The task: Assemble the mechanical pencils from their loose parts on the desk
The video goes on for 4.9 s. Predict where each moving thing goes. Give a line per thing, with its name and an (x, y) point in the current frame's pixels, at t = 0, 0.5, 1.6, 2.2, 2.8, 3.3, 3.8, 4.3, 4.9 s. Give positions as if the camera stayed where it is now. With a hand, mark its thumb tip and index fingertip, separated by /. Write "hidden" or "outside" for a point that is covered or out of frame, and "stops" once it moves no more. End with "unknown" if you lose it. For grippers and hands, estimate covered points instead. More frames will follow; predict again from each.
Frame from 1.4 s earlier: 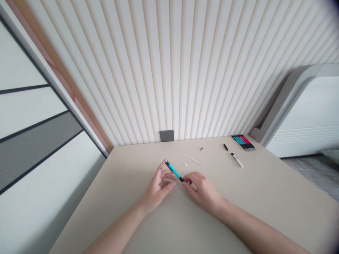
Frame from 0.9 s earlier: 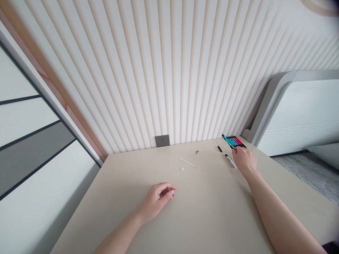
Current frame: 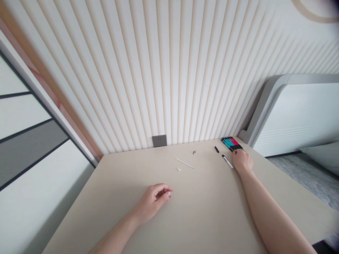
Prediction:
black pencil grip section: (217, 150) (217, 150) (217, 150) (217, 150) (217, 150) (217, 150) (217, 150) (216, 149) (210, 147)
right hand: (235, 152)/(234, 154) (235, 150)/(234, 152) (241, 153)/(243, 154) (240, 154)/(242, 155) (240, 154)/(241, 154) (238, 154)/(240, 154) (236, 153)/(236, 152) (216, 154)/(214, 152) (213, 151)/(211, 148)

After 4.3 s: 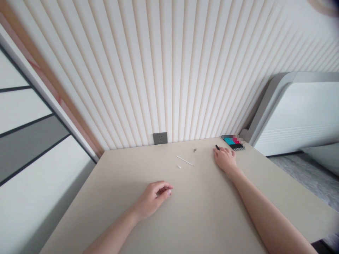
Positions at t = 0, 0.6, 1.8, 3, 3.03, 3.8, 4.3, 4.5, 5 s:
black pencil grip section: (217, 147) (211, 145) (164, 179) (171, 186) stops
small white plastic piece: (179, 167) (179, 167) hidden (173, 183) (173, 183) (172, 183) (172, 183) (172, 183) hidden
left hand: (172, 192)/(174, 191) (171, 191)/(174, 187) (165, 180)/(166, 179) (171, 191)/(172, 190) (171, 191)/(172, 190) (171, 190)/(171, 192) (171, 190)/(171, 192) (171, 190)/(172, 192) (170, 190)/(172, 189)
right hand: (217, 153)/(214, 150) (214, 149)/(212, 147) (180, 167)/(179, 167) (176, 185)/(172, 180) (176, 185)/(172, 180) (176, 186)/(170, 183) stops

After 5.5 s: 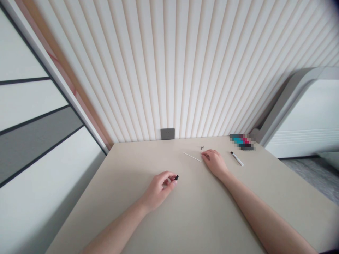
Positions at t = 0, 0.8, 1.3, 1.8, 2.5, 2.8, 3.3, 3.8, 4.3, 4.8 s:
thin white lead tube: (193, 157) (193, 157) (193, 157) (193, 157) (193, 157) (193, 157) (193, 157) (190, 165) stops
small metal spring: (202, 147) hidden hidden hidden (182, 176) (180, 177) hidden hidden hidden hidden
right hand: (203, 155)/(201, 155) (199, 155)/(196, 155) (198, 156)/(195, 156) (196, 160)/(192, 160) (184, 174)/(180, 173) (182, 177)/(178, 177) (184, 177)/(178, 170) (193, 165)/(188, 165) (191, 167)/(183, 164) (188, 166)/(187, 167)

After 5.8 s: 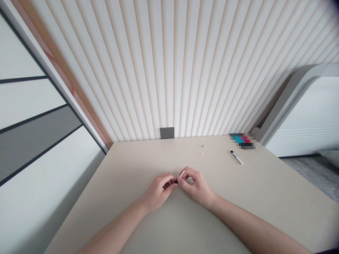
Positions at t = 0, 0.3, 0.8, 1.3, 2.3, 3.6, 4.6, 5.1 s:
black pencil grip section: (175, 182) (175, 180) (175, 181) (173, 180) (172, 180) (167, 180) (167, 180) (170, 186)
thin white lead tube: (179, 178) (178, 174) (176, 173) (172, 172) (170, 169) (165, 166) (165, 166) (170, 170)
white pencil barrel with black clip: (237, 157) (237, 157) (237, 157) (235, 154) (189, 166) (179, 168) (179, 169) (180, 175)
left hand: (178, 184)/(178, 188) (178, 183)/(178, 184) (177, 181)/(178, 177) (175, 179)/(175, 179) (173, 176)/(177, 173) (170, 172)/(170, 174) (170, 172)/(171, 173) (175, 178)/(176, 178)
right hand: (179, 179)/(180, 183) (187, 166)/(185, 166) (204, 153)/(201, 154) (235, 155)/(236, 157) (190, 167)/(186, 166) (190, 164)/(188, 162) (189, 167)/(187, 166) (189, 171)/(184, 170)

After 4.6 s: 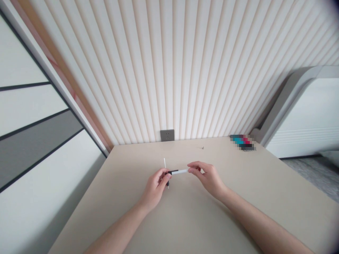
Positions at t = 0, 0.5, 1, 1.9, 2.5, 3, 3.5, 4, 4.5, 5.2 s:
black pencil grip section: (167, 183) (171, 189) (172, 189) (173, 201) (175, 203) (176, 193) (175, 191) (172, 186) stops
thin white lead tube: (166, 169) (171, 173) (171, 173) (177, 182) (181, 185) hidden hidden hidden hidden hidden
white pencil barrel with black clip: (179, 171) (181, 177) (183, 176) (187, 167) (189, 165) (183, 172) stops
left hand: (171, 175)/(171, 176) (175, 180)/(176, 181) (176, 181)/(177, 181) (179, 193)/(181, 196) (181, 199)/(184, 201) (179, 193)/(180, 188) (180, 188)/(178, 176) (179, 184)/(178, 177) stops
right hand: (189, 169)/(187, 168) (189, 173)/(185, 172) (185, 176)/(181, 174) (187, 169)/(182, 164) (187, 169)/(184, 165) (182, 177)/(183, 161) (180, 179)/(186, 157) (179, 179)/(178, 173) (181, 177)/(178, 178) (181, 177)/(180, 172)

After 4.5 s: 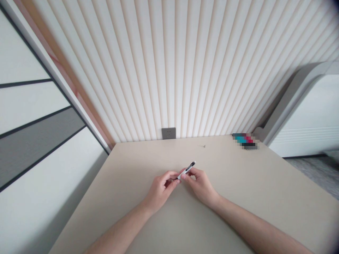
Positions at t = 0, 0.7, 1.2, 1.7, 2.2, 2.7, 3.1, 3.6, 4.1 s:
left hand: (179, 181)/(181, 177) (180, 182)/(178, 177) (180, 183)/(179, 177) (181, 183)/(181, 182) (181, 185)/(181, 182) (181, 184)/(180, 180) (180, 183)/(182, 177) (184, 190)/(179, 187) (182, 187)/(183, 185)
right hand: (182, 175)/(179, 176) (183, 175)/(182, 170) (182, 177)/(180, 173) (182, 177)/(182, 175) (185, 174)/(186, 175) (185, 173)/(185, 173) (189, 170)/(186, 163) (186, 171)/(186, 169) (187, 170)/(185, 166)

